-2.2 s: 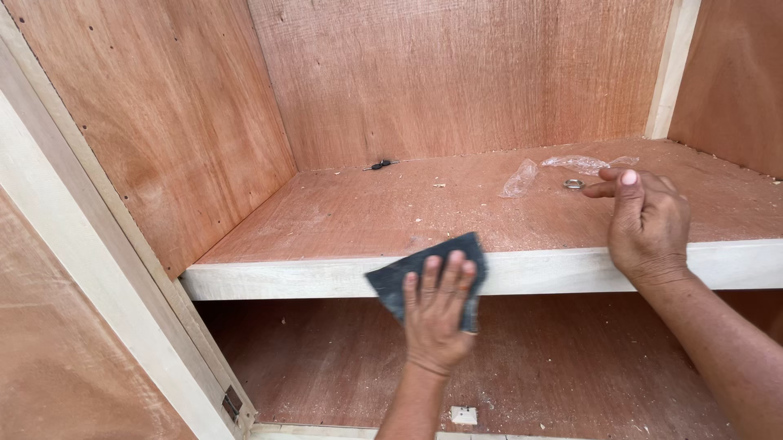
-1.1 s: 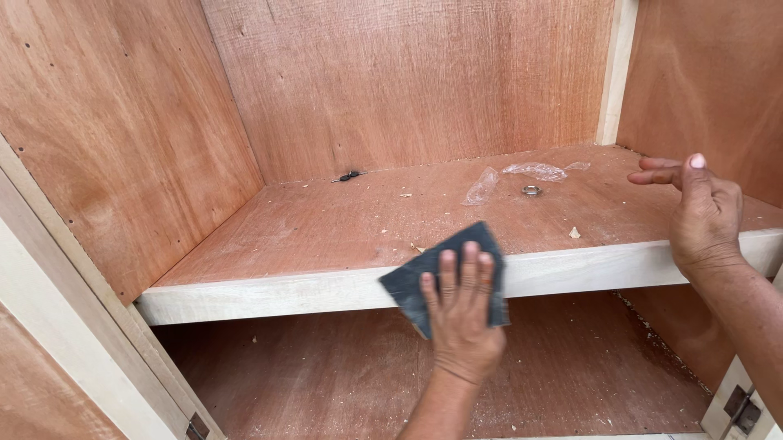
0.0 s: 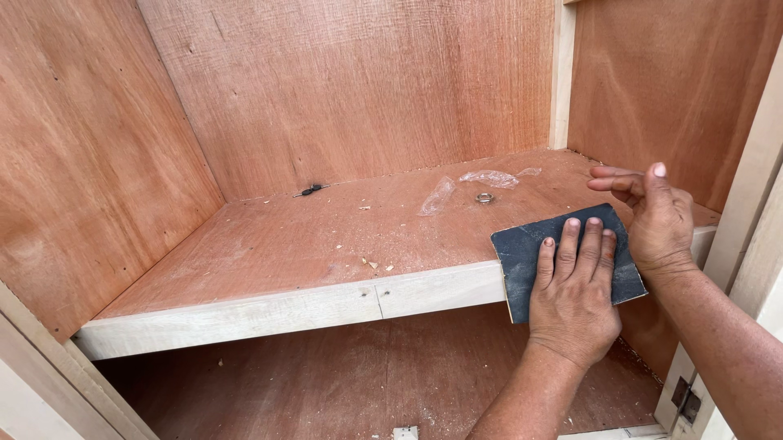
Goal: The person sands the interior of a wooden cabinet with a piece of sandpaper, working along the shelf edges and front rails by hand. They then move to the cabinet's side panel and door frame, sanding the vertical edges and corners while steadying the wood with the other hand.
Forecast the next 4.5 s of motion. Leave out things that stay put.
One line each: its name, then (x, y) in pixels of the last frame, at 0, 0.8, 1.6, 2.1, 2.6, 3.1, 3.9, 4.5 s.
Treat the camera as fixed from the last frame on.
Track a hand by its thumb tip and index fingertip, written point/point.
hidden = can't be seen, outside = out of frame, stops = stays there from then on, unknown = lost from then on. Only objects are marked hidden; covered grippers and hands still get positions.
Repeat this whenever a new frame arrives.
dark gray sandpaper sheet: (568, 263) (482, 272) (416, 278) (373, 289) (614, 262) (456, 277) (521, 286) (630, 284)
left hand: (589, 290)/(603, 233) (526, 280)/(513, 238) (469, 277)/(442, 244) (432, 289)/(411, 254) (650, 295)/(676, 242) (508, 281)/(503, 244) (567, 295)/(573, 262) (646, 298)/(689, 268)
right hand: (665, 159)/(600, 186) (652, 163)/(591, 193) (653, 164)/(593, 196) (698, 159)/(622, 189) outside/(690, 155) outside/(699, 155) outside/(697, 163) outside/(697, 168)

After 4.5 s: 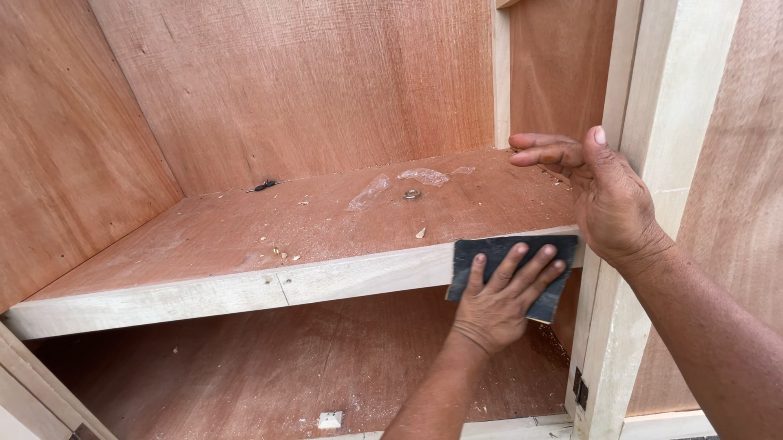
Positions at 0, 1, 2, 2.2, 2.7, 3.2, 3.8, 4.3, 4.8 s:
dark gray sandpaper sheet: (514, 275) (520, 272) (447, 283) (408, 283) (380, 256) (486, 256) (223, 288) (178, 291) (301, 296)
left hand: (529, 289)/(561, 260) (537, 299)/(571, 268) (460, 299)/(497, 276) (445, 306)/(459, 270) (422, 267)/(423, 232) (529, 272)/(533, 231) (256, 277)/(216, 256) (224, 290)/(190, 263) (339, 299)/(327, 266)
right hand: (600, 124)/(524, 164) (604, 124)/(525, 164) (602, 123)/(524, 167) (601, 123)/(523, 168) (598, 123)/(524, 168) (599, 125)/(525, 166) (538, 165)/(483, 200) (383, 204)/(371, 220) (383, 214)/(381, 229)

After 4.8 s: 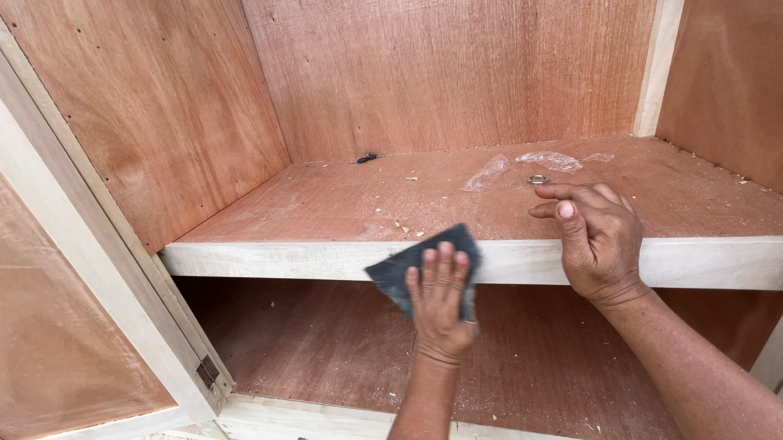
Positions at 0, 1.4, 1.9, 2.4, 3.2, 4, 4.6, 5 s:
dark gray sandpaper sheet: (427, 274) (248, 260) (232, 257) (256, 265) (188, 269) (223, 256) (384, 254) (270, 266)
left hand: (466, 283)/(458, 247) (267, 246)/(229, 239) (251, 247)/(215, 235) (279, 255)/(240, 244) (204, 250)/(169, 246) (252, 246)/(229, 220) (422, 268)/(414, 232) (307, 247)/(282, 223)
right hand: (558, 197)/(536, 213) (528, 201)/(531, 221) (447, 216)/(464, 222) (457, 216)/(476, 226) stops

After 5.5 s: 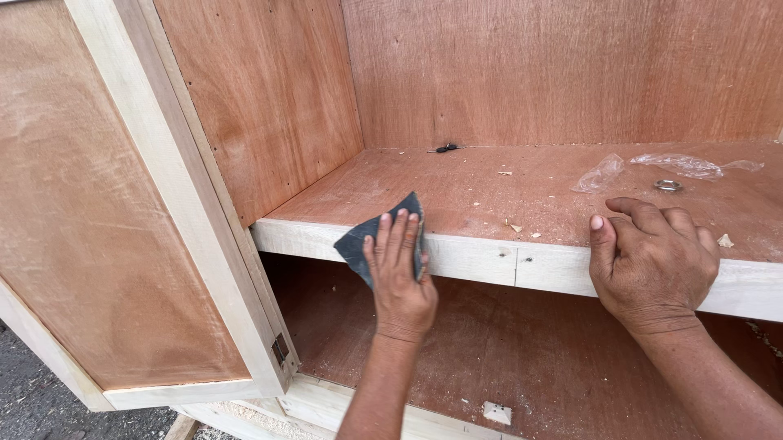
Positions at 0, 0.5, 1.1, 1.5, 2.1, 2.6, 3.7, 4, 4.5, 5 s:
dark gray sandpaper sheet: (384, 242) (327, 251) (653, 283) (456, 269) (516, 294) (513, 287) (526, 262) (603, 266) (333, 237) (472, 257)
left hand: (422, 247)/(413, 212) (366, 236)/(351, 210) (707, 317)/(715, 252) (516, 275)/(488, 239) (563, 299)/(539, 257) (563, 297)/(544, 256) (579, 269)/(532, 230) (676, 281)/(631, 229) (354, 229)/(317, 205) (514, 254)/(461, 219)
right hand: (599, 220)/(613, 237) (598, 216)/(607, 228) outside/(751, 216) outside/(773, 237) (770, 222)/(766, 250) (772, 223)/(765, 250) outside/(770, 242) outside/(775, 244) outside/(766, 242) outside/(758, 243)

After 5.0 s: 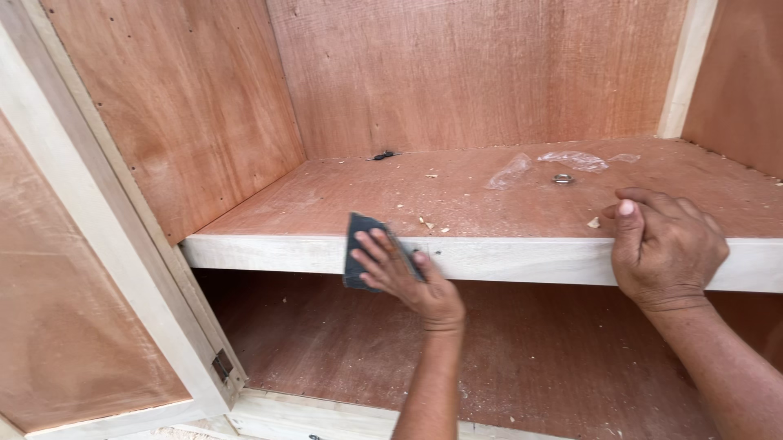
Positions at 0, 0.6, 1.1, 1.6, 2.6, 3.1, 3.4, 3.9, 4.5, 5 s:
dark gray sandpaper sheet: (377, 254) (525, 260) (704, 270) (765, 283) (669, 264) (455, 297) (483, 430) outside (506, 433) (373, 419)
left hand: (411, 248)/(367, 221) (584, 264)/(553, 225) (737, 290)/outside outside (701, 301)/(746, 233) (495, 310)/(488, 272) outside/(525, 401) outside outside/(552, 421) (401, 429)/(408, 397)
right hand: (623, 198)/(615, 224) outside outside outside outside (761, 318)/(623, 285) (781, 318)/(650, 291) outside/(688, 304) (642, 330)/(545, 322) (508, 321)/(444, 329)

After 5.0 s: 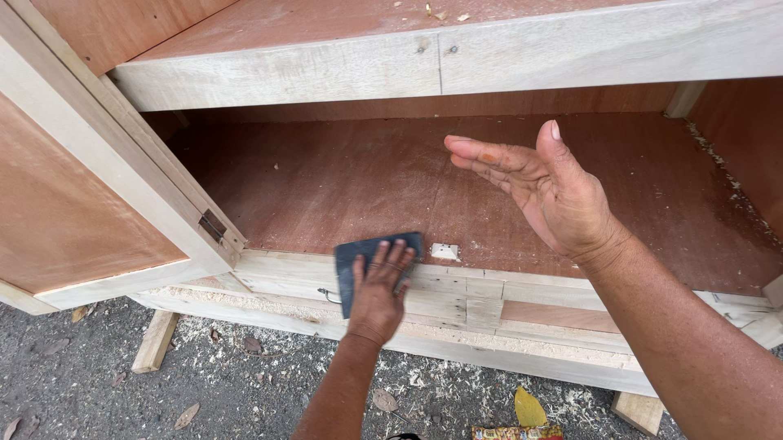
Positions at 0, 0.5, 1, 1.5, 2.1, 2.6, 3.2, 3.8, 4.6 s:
dark gray sandpaper sheet: (377, 269) (301, 263) (251, 265) (415, 275) (412, 255) (405, 263) (399, 267) (431, 256) (431, 250)
left hand: (407, 277)/(413, 247) (336, 246)/(330, 224) (286, 236)/(281, 228) (447, 274)/(437, 246) (451, 247)/(436, 225) (444, 254)/(430, 232) (440, 262)/(425, 240) (467, 256)/(455, 229) (468, 249)/(459, 227)
right hand: (553, 122)/(459, 149) (421, 149)/(362, 180) (384, 157)/(335, 191) (426, 138)/(368, 172) (513, 131)/(440, 163) (523, 139)/(446, 171) (507, 156)/(440, 184) (540, 165)/(471, 195) (581, 169)/(510, 198)

